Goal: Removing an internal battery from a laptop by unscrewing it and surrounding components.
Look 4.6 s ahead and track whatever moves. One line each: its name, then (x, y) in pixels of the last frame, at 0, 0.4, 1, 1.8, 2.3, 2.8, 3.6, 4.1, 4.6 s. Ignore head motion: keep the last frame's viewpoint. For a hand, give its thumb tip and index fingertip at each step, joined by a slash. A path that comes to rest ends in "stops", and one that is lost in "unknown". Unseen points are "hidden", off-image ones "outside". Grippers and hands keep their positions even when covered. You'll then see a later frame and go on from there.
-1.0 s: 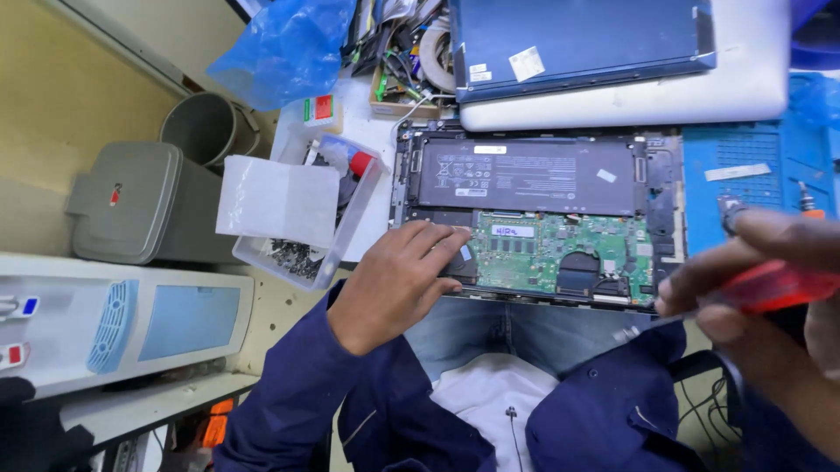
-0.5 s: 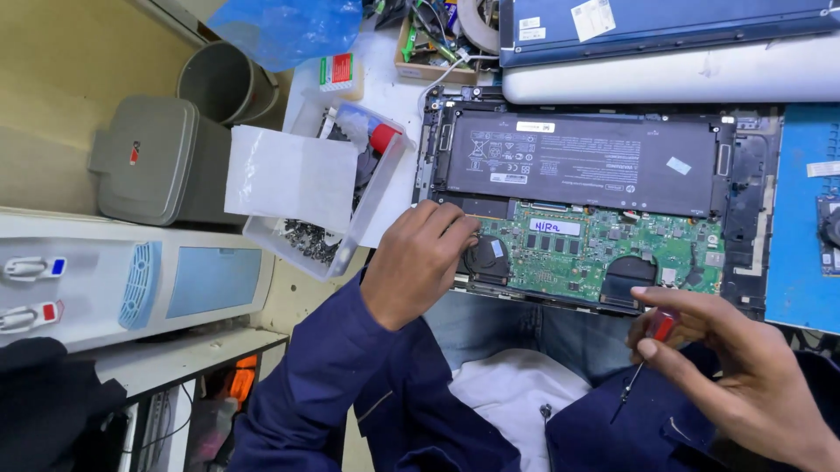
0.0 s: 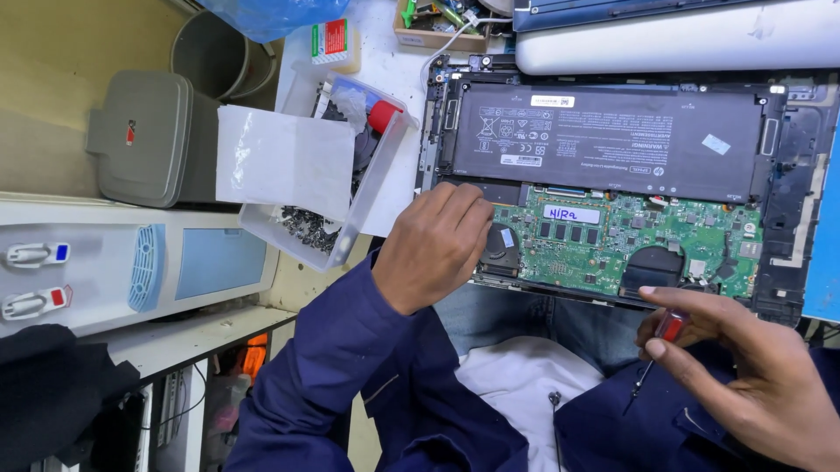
red-handled screwdriver: (663, 341) (667, 341) (665, 341) (693, 398) outside outside outside outside outside
black laptop cooling fan: (499, 246) (500, 245) (496, 246) (598, 349) outside outside outside stops
flat black laptop battery: (604, 139) (604, 139) (604, 139) (604, 139) (604, 139) (604, 139) (620, 137) outside outside
left hand: (484, 217)/(483, 217) (482, 218)/(484, 215) (459, 221)/(503, 211) (571, 329)/(565, 317) (559, 336)/(573, 290) (509, 205)/(545, 114) (523, 145)/(558, 121) outside outside
right hand: (653, 350)/(644, 289) (658, 352)/(650, 289) (659, 349)/(649, 288) (631, 388)/(635, 339) outside outside outside outside outside

